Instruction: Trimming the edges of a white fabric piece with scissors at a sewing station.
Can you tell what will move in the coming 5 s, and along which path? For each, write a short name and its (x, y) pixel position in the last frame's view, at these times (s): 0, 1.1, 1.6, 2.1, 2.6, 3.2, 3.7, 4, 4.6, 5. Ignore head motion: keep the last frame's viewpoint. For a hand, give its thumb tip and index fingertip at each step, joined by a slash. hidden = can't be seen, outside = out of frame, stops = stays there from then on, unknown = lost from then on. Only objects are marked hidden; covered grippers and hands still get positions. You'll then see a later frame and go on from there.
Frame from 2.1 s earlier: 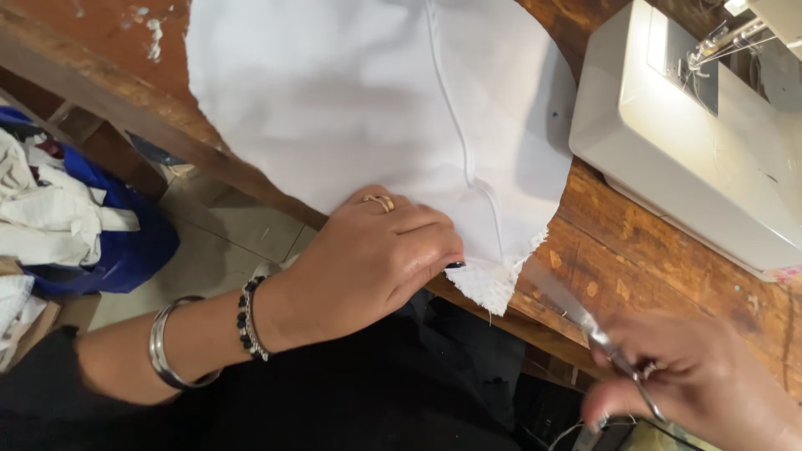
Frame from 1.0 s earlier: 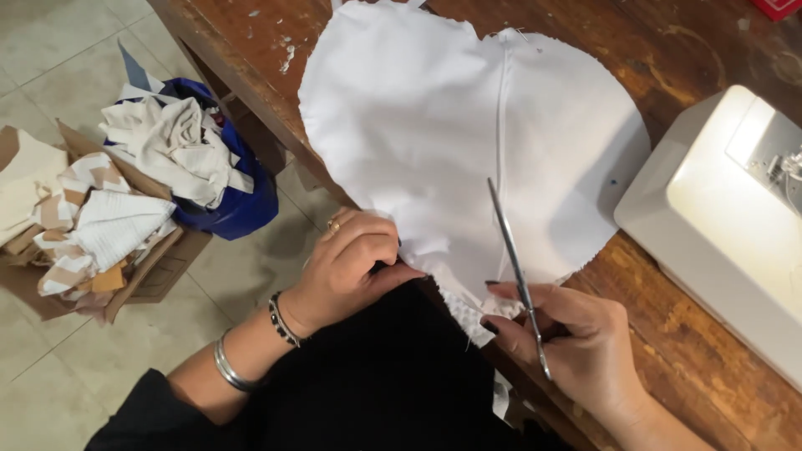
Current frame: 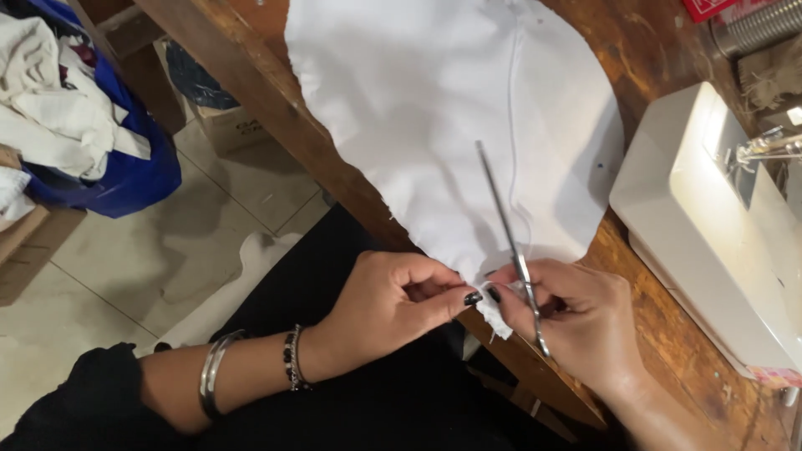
white heart-shaped fabric piece: (457, 125) (470, 145) (471, 143) (474, 139) (471, 146) (473, 147) (469, 147) (464, 150) stops
metal scissors: (521, 269) (599, 323) (574, 388) (569, 378) (577, 376) (575, 377) (585, 365) (587, 362) (585, 370) (584, 368)
left hand: (471, 300)/(469, 296) (516, 290)/(469, 301) (509, 280)/(477, 294) (517, 290)/(503, 296) (521, 293)/(502, 299) (523, 286)/(507, 288) (519, 313)/(513, 290) (486, 290)/(469, 300) (498, 289)/(460, 305) (502, 290)/(456, 304)
right hand: (497, 290)/(498, 278) (552, 348)/(599, 339) (558, 446)/(596, 412) (561, 438)/(607, 407) (567, 425)/(613, 397) (567, 428)/(603, 391) (576, 425)/(600, 370) (587, 428)/(595, 362) (579, 436)/(606, 389) (583, 433)/(603, 380)

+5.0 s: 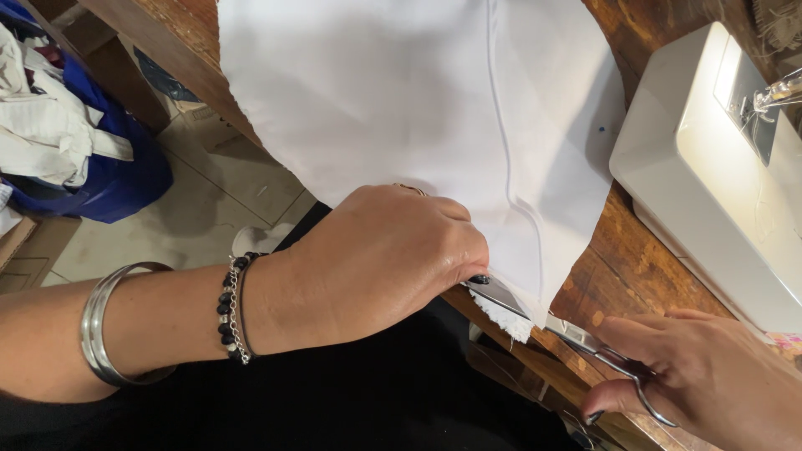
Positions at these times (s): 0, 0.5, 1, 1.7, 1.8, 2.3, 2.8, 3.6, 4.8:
metal scissors: (586, 342) (584, 339) (576, 341) (576, 326) (576, 325) (577, 326) (617, 363) (535, 366) (542, 386)
left hand: (483, 267)/(432, 286) (481, 266)/(428, 286) (483, 249)/(480, 251) (490, 265)/(454, 281) (492, 264)/(453, 281) (483, 263)/(445, 282) (486, 257)/(466, 266) (448, 261)/(487, 257) (445, 316)/(467, 294)
right hand: (587, 411)/(608, 353) (582, 392)/(623, 361) (570, 385)/(592, 340) (576, 385)/(602, 345) (577, 381)/(592, 339) (579, 383)/(593, 334) (623, 433)/(630, 382) (529, 327)/(561, 305) (556, 387)/(552, 354)

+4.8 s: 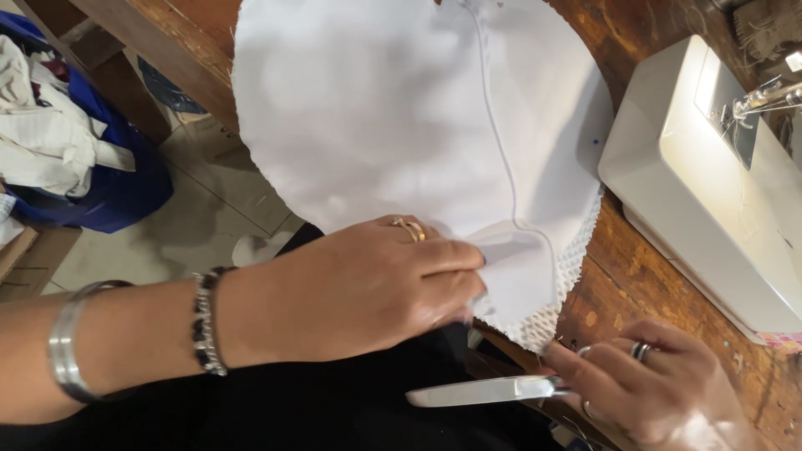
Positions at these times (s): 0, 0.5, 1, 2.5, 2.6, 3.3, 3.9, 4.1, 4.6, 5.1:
metal scissors: (541, 387) (586, 366) (584, 351) (600, 346) (597, 342) (591, 336) (583, 341) (590, 351) (582, 337) (585, 332)
left hand: (446, 316)/(466, 295) (449, 306)/(506, 299) (451, 311)/(516, 302) (444, 300)/(506, 274) (444, 300)/(506, 275) (444, 297)/(503, 271) (448, 294)/(480, 248) (438, 287)/(481, 249) (423, 295)/(493, 271) (416, 292)/(492, 284)
right hand: (554, 387)/(550, 355) (582, 434)/(560, 328) (579, 399)/(580, 335) (603, 417)/(626, 362) (600, 405)/(624, 350) (587, 383)/(621, 339) (585, 368)/(613, 356) (589, 391)/(600, 348) (589, 400)/(618, 350) (587, 374)/(609, 328)

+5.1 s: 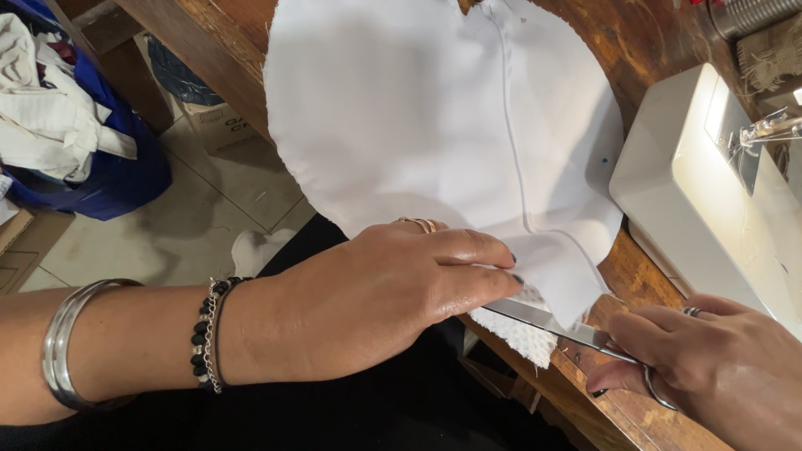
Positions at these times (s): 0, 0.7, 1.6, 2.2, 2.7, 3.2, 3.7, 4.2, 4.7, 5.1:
metal scissors: (591, 340) (598, 344) (578, 334) (589, 333) (662, 251) (573, 331) (591, 327) (567, 321) (577, 329) (570, 319)
left hand: (439, 292)/(516, 287) (447, 279)/(489, 266) (426, 288)/(494, 266) (440, 262)/(471, 245) (416, 266)/(452, 260) (416, 266)/(464, 246) (413, 269)/(465, 249) (409, 270)/(467, 251) (409, 271)/(469, 256) (405, 271)/(466, 260)
right hand: (593, 381)/(615, 337) (604, 413)/(631, 359) (579, 382)/(594, 339) (583, 372)/(610, 342) (642, 359)/(689, 329) (573, 398)/(608, 349) (592, 403)/(633, 345) (571, 378)/(597, 348) (589, 402)/(581, 332) (580, 374)/(601, 339)

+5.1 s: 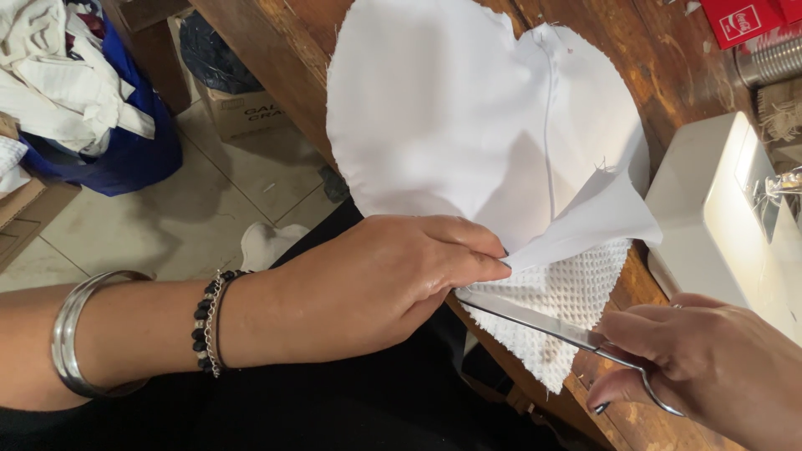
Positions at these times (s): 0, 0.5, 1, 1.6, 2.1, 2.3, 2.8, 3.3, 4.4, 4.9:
white heart-shaped fabric piece: (491, 165) (491, 164) (493, 163) (479, 173) (477, 174) (478, 172) (490, 179) (486, 177) (503, 185) (520, 175)
metal scissors: (583, 340) (593, 345) (587, 348) (464, 235) (485, 226) (487, 217) (646, 303) (660, 328) (661, 304) (661, 304)
left hand: (443, 279)/(503, 274) (443, 281)/(507, 277) (443, 281)/(506, 275) (420, 324)/(390, 325) (448, 293)/(438, 309) (443, 292)/(432, 312) (426, 291)/(421, 292) (407, 274)/(403, 277) (428, 276)/(401, 294) (403, 151)/(386, 178)
right hand: (589, 394)/(612, 363) (602, 418)/(606, 372) (595, 407)/(614, 382) (459, 284)/(477, 265) (474, 267)/(488, 268) (473, 255)/(494, 265) (604, 371)/(609, 315) (659, 381)/(670, 358) (550, 354)/(535, 348) (533, 352)/(521, 342)

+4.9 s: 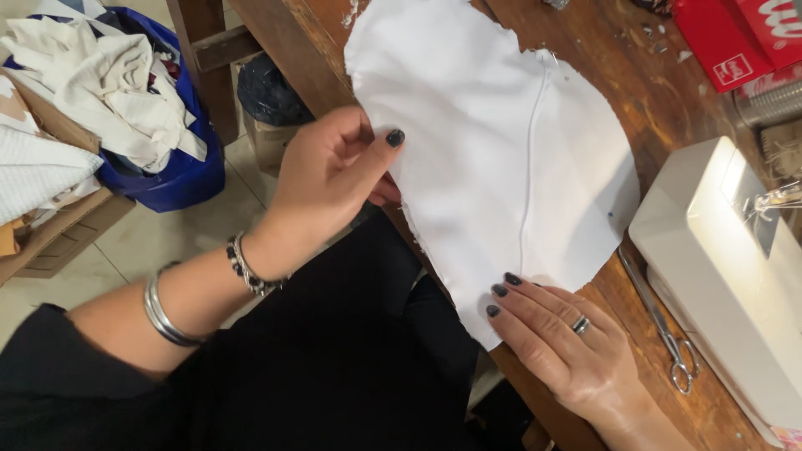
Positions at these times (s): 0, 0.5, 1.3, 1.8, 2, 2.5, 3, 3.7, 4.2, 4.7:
white heart-shaped fabric piece: (495, 163) (521, 113) (504, 101) (512, 101) (512, 110) (523, 103) (528, 96) (533, 100) (529, 99) (529, 92)
left hand: (402, 142)/(388, 165) (417, 30)/(407, 21) (461, 53)/(473, 23) outside outside outside (465, 231)/(487, 199) (482, 213)/(482, 206) (474, 242)/(475, 232) (423, 220)/(442, 206)
right hand: (511, 322)/(498, 311) (498, 245)/(496, 236) (457, 256)/(473, 232) (469, 238)/(452, 199) (490, 229)/(470, 204) (502, 227)/(495, 185) (554, 220)/(534, 202) (547, 226)/(522, 212) (607, 233)/(580, 202) (583, 237)/(569, 221)

